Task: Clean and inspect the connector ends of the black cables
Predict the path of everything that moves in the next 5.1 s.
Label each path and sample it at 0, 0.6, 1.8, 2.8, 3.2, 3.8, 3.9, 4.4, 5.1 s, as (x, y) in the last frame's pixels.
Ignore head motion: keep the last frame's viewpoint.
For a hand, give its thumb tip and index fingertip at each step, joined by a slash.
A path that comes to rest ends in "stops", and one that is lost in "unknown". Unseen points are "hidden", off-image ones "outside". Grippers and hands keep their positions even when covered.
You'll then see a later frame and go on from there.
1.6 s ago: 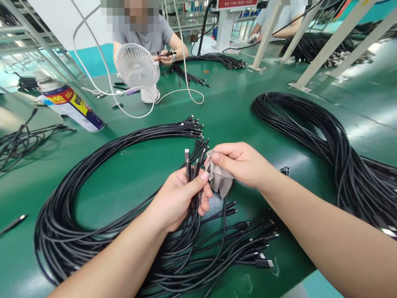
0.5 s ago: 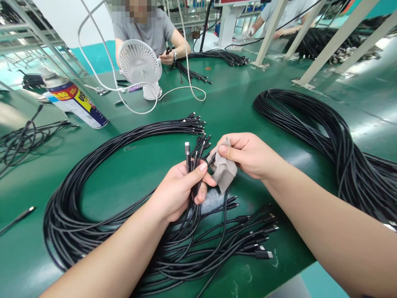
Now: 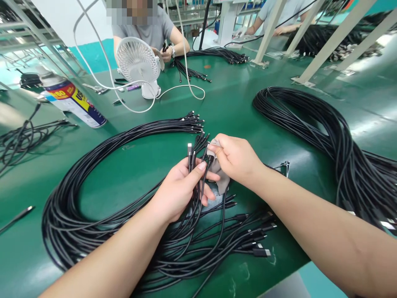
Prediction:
grey cleaning cloth: (220, 175) (213, 163) (222, 170) (223, 177) (222, 169) (221, 167) (222, 172) (220, 174) (220, 167)
bunch of black cables: (195, 207) (198, 208) (199, 209) (201, 213) (200, 211) (199, 212) (199, 212) (197, 208) (196, 205)
left hand: (210, 162)/(205, 166) (218, 168)/(213, 168) (223, 173)/(214, 177) (226, 178)/(217, 183) (226, 178)/(216, 182) (221, 180)/(209, 183) (220, 180)/(208, 182) (221, 175)/(209, 178) (210, 173)/(210, 165)
right hand: (211, 147)/(219, 155) (207, 153)/(201, 154) (209, 164)/(215, 162) (207, 163)/(215, 169) (210, 163)/(223, 163) (214, 151)/(213, 167) (211, 156)/(216, 169) (207, 161)/(215, 163) (212, 143)/(223, 155)

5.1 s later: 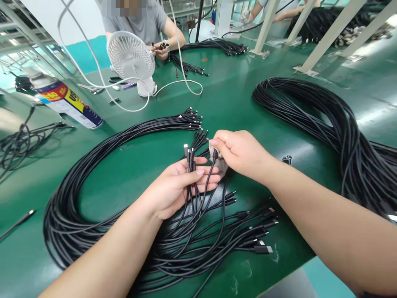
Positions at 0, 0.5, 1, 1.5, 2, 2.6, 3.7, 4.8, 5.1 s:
grey cleaning cloth: (218, 163) (219, 167) (225, 158) (208, 164) (209, 167) (213, 165) (218, 175) (214, 170) (216, 171)
left hand: (208, 170)/(208, 161) (208, 163)/(202, 160) (215, 171)/(211, 167) (220, 179)/(210, 175) (220, 175)/(210, 175) (219, 176)/(208, 177) (225, 191)/(219, 184) (223, 186)/(215, 179) (223, 186)/(215, 178)
right hand: (209, 139)/(221, 151) (210, 143)/(218, 150) (216, 134)/(223, 145) (200, 152)/(211, 166) (203, 156)/(211, 166) (204, 150)/(209, 160) (209, 171)/(208, 179) (207, 178)/(210, 176) (203, 167)/(210, 173)

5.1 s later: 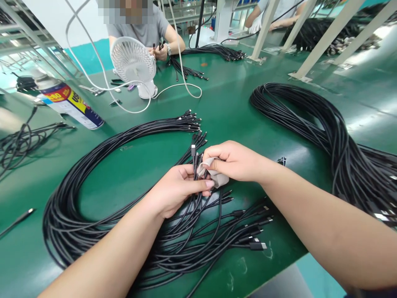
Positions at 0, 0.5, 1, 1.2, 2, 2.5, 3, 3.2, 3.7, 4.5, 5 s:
grey cleaning cloth: (215, 172) (213, 167) (213, 147) (209, 158) (217, 169) (219, 174) (217, 178) (217, 174) (216, 168) stops
left hand: (221, 186)/(214, 178) (218, 175)/(210, 176) (218, 173)/(212, 179) (217, 174)/(212, 179) (222, 180)/(216, 184) (225, 189)/(215, 188) (225, 190)/(216, 188) (222, 185)/(214, 185) (220, 179)/(212, 183) (211, 165)/(210, 177) (210, 164)/(209, 174)
right hand: (203, 169)/(209, 174) (202, 161)/(209, 164) (208, 137)/(208, 143) (207, 143)/(208, 155) (207, 174)/(211, 169) (207, 182)/(213, 176) (207, 184)/(217, 173) (207, 178)/(214, 171) (205, 164)/(207, 168) (202, 160)/(210, 161) (206, 154)/(214, 159)

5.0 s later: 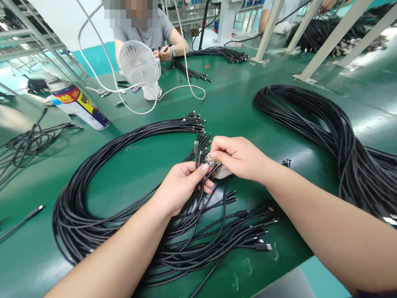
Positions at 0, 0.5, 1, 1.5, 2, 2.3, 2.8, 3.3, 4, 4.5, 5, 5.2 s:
grey cleaning cloth: (218, 170) (220, 156) (216, 170) (218, 170) (221, 172) (218, 166) (216, 171) (218, 171) (220, 170) (216, 157) (207, 156) (210, 160)
bunch of black cables: (196, 203) (200, 205) (202, 210) (202, 208) (202, 207) (199, 207) (199, 207) (200, 207) stops
left hand: (214, 164)/(213, 174) (215, 162)/(218, 177) (224, 170)/(222, 185) (224, 178)/(217, 184) (226, 186)/(220, 185) (224, 181)/(217, 182) (224, 180)/(217, 182) (223, 180)/(218, 181) (223, 177)/(216, 181) (217, 171)/(214, 181) (225, 174)/(218, 186) (224, 176)/(219, 188)
right hand: (211, 155)/(219, 160) (216, 142)/(219, 151) (207, 168)/(213, 166) (209, 169)/(215, 169) (212, 178)/(210, 171) (214, 153)/(208, 165) (208, 168)/(207, 171) (208, 169)/(209, 172) (209, 161)/(213, 164) (215, 146)/(215, 154) (205, 152)/(200, 150) (205, 168)/(204, 160)

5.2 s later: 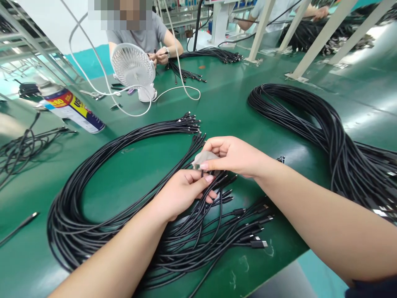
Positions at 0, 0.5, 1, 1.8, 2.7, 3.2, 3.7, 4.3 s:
grey cleaning cloth: (205, 160) (204, 156) (203, 150) (216, 144) (218, 163) (220, 165) (220, 167) (219, 150)
left hand: (220, 176)/(215, 188) (218, 173)/(216, 182) (214, 167)/(214, 171) (213, 168)/(210, 174) (210, 173)/(213, 179) (210, 177)/(215, 182) (210, 177)/(216, 183) (210, 172)/(213, 177)
right hand: (200, 168)/(200, 160) (199, 152)/(203, 156) (208, 146)/(208, 153) (214, 132)/(215, 144) (215, 160)/(211, 162) (219, 164)/(217, 166) (219, 164)/(216, 166) (217, 143)/(210, 139)

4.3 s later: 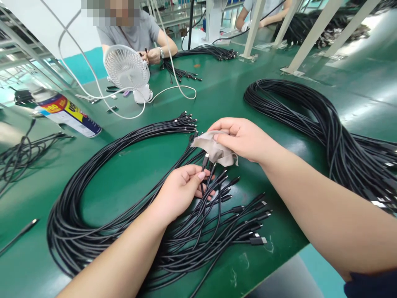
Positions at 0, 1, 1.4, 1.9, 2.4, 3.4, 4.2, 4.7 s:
grey cleaning cloth: (215, 148) (214, 162) (218, 151) (210, 159) (216, 166) hidden (271, 122) (271, 122)
bunch of black cables: (198, 209) (199, 208) (199, 208) (197, 209) (197, 210) (181, 161) (174, 152) (186, 159)
left hand: (207, 171)/(210, 176) (213, 173)/(207, 180) (212, 175)/(203, 182) (208, 176)/(201, 181) (211, 178)/(202, 184) (184, 169)/(171, 167) (171, 164)/(171, 168) (185, 164)/(179, 176)
right hand: (213, 141)/(206, 137) (201, 157)/(205, 163) (205, 141)/(210, 149) (197, 167)/(200, 168) (198, 157)/(204, 163) unknown

